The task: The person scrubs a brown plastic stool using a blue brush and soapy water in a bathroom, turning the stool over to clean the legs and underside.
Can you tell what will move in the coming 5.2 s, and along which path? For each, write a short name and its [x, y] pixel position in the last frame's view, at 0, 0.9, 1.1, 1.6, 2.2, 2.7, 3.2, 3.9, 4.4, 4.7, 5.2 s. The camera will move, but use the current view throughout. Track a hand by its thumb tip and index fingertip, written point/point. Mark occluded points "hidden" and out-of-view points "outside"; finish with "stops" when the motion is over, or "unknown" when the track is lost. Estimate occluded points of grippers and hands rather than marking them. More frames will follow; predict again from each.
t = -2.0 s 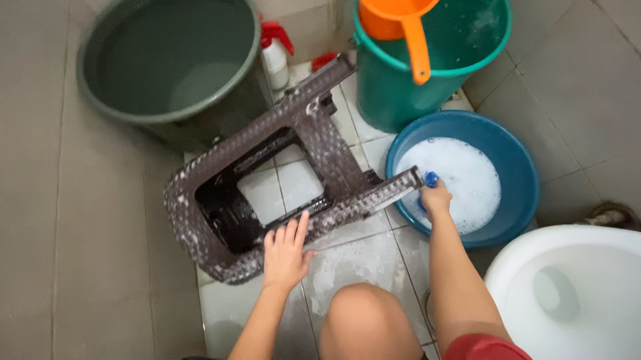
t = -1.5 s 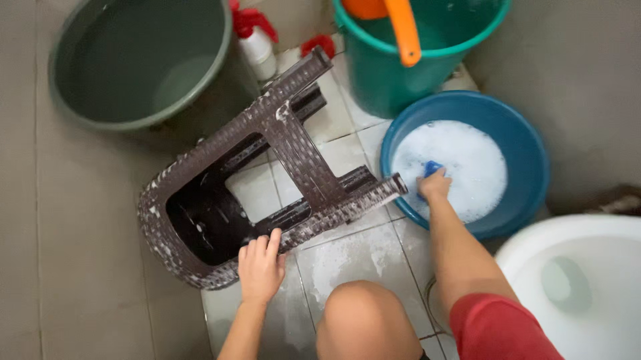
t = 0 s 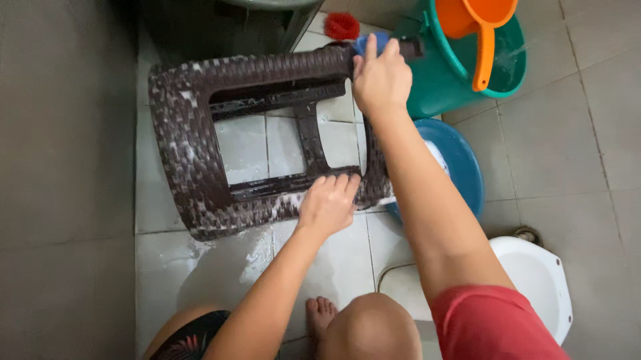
brown plastic stool: [275, 135] [265, 131] [268, 131] [271, 133] [271, 133] [271, 136] [270, 136] [269, 130] [266, 137] [270, 130] [261, 137]
blue scrub brush: [371, 44] [379, 123] [387, 141] [394, 114] [392, 84] [396, 183] [381, 186] [373, 84] [369, 49] [387, 138] [367, 56]
right hand: [357, 61]/[375, 37] [369, 146]/[381, 116] [374, 159]/[386, 132] [387, 134]/[396, 105] [384, 106]/[394, 77] [384, 200]/[399, 179] [370, 203]/[382, 180] [361, 111]/[374, 79] [356, 63]/[368, 36] [374, 157]/[389, 131] [357, 73]/[368, 41]

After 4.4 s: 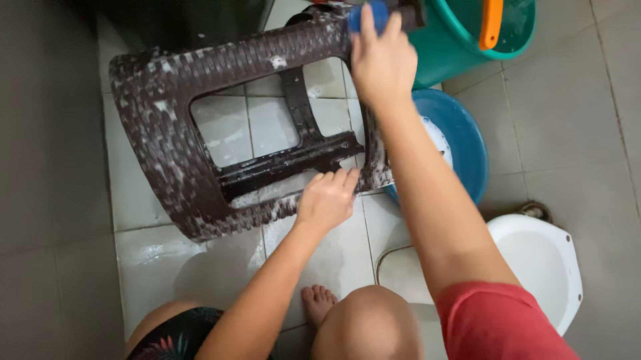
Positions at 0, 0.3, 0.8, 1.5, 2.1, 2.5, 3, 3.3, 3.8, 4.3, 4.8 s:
brown plastic stool: [255, 125] [260, 117] [250, 125] [279, 122] [269, 125] [283, 126] [264, 123] [259, 115] [253, 109] [251, 112] [261, 108]
blue scrub brush: [368, 18] [390, 121] [366, 26] [445, 171] [385, 190] [483, 146] [150, 159] [120, 37] [125, 143] [155, 162] [102, 70]
left hand: [350, 195]/[355, 170] [350, 195]/[354, 164] [351, 193]/[352, 166] [324, 194]/[312, 152] [189, 179]/[105, 118] [168, 158]/[120, 131] [212, 189]/[135, 160] [208, 184]/[132, 153] [191, 169]/[133, 148] [195, 171]/[129, 145] [242, 207]/[158, 189]
right hand: [353, 35]/[366, 2] [375, 143]/[391, 113] [354, 48]/[367, 8] [440, 173]/[453, 169] [391, 175]/[396, 176] [483, 147]/[482, 143] [168, 186]/[138, 153] [119, 55]/[106, 26] [145, 172]/[111, 141] [164, 183]/[134, 147] [121, 101]/[84, 63]

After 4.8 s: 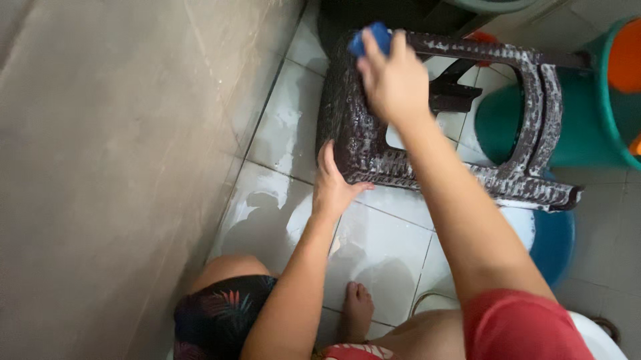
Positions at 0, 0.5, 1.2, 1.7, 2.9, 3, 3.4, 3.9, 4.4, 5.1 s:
brown plastic stool: [443, 118] [445, 118] [444, 120] [442, 117] [442, 113] [445, 112] [442, 111] [439, 112] [444, 113] [429, 132]
blue scrub brush: [370, 41] [360, 94] [445, 170] [461, 179] [376, 54] [374, 25] [366, 126] [374, 51] [379, 18] [545, 189]
left hand: [373, 185]/[326, 139] [371, 186]/[327, 139] [367, 188]/[325, 143] [367, 188]/[323, 142] [376, 182]/[344, 114] [378, 181]/[346, 112] [371, 167]/[339, 113] [375, 179]/[335, 113] [377, 179]/[337, 110] [388, 94]/[343, 33]
right hand: [361, 66]/[365, 32] [355, 120]/[355, 86] [415, 174]/[428, 153] [436, 181]/[451, 165] [369, 75]/[373, 48] [363, 37]/[368, 16] [354, 147]/[358, 113] [363, 76]/[370, 45] [366, 32]/[378, 10] [541, 199]/[558, 184]

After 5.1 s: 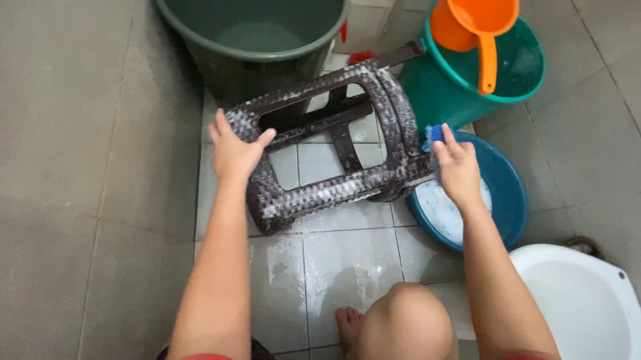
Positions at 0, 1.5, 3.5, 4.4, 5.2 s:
brown plastic stool: [325, 142] [338, 163] [315, 165] [324, 161] [356, 143]
blue scrub brush: [435, 137] [414, 208] [340, 144] [426, 208] [426, 208]
left hand: [270, 133]/[215, 110] [291, 179]/[274, 125] [291, 186]/[292, 138] [355, 164]/[382, 114] [347, 165]/[368, 116]
right hand: [435, 146]/[443, 128] [415, 206]/[416, 191] [330, 166]/[339, 144] [463, 169]/[459, 167] outside

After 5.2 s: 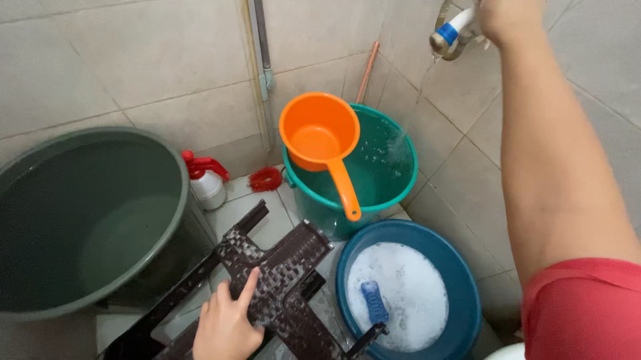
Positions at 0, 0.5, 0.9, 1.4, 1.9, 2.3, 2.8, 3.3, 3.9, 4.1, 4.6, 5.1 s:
brown plastic stool: [255, 300] [251, 309] [231, 346] [243, 335] [231, 345] outside outside outside outside outside outside outside
blue scrub brush: [375, 302] [375, 302] [375, 302] [396, 274] [398, 275] [274, 304] outside outside outside outside outside outside
left hand: [256, 329]/[257, 264] [267, 322]/[269, 259] [268, 327]/[266, 267] [271, 321]/[262, 262] outside outside outside outside outside outside outside outside

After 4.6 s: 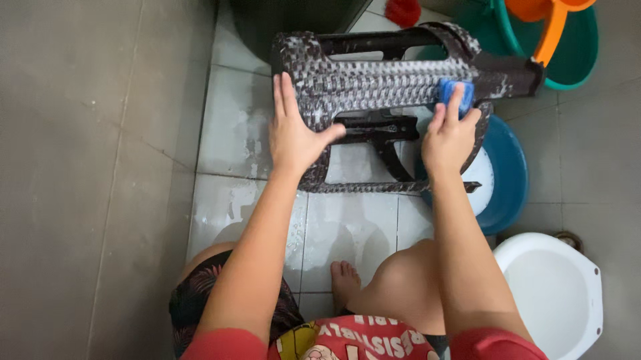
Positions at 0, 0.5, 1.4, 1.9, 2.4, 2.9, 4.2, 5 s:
brown plastic stool: [386, 105] [394, 101] [400, 98] [399, 102] [395, 99] [387, 98] [385, 103] [396, 101]
blue scrub brush: [456, 94] [398, 82] [392, 82] [460, 75] [376, 73] [290, 25] [443, 64] [363, 78]
left hand: [339, 131]/[277, 77] [343, 148]/[283, 100] [350, 145]/[291, 99] [350, 146]/[292, 99] [348, 143]/[290, 97] [344, 143]/[284, 99] [346, 141]/[286, 96] [349, 139]/[287, 98]
right hand: [436, 107]/[454, 84] [386, 104]/[394, 79] [375, 104]/[389, 83] [423, 94]/[440, 72] [381, 100]/[375, 91] [301, 51]/[299, 27] [436, 74]/[448, 53] [364, 97]/[365, 75]

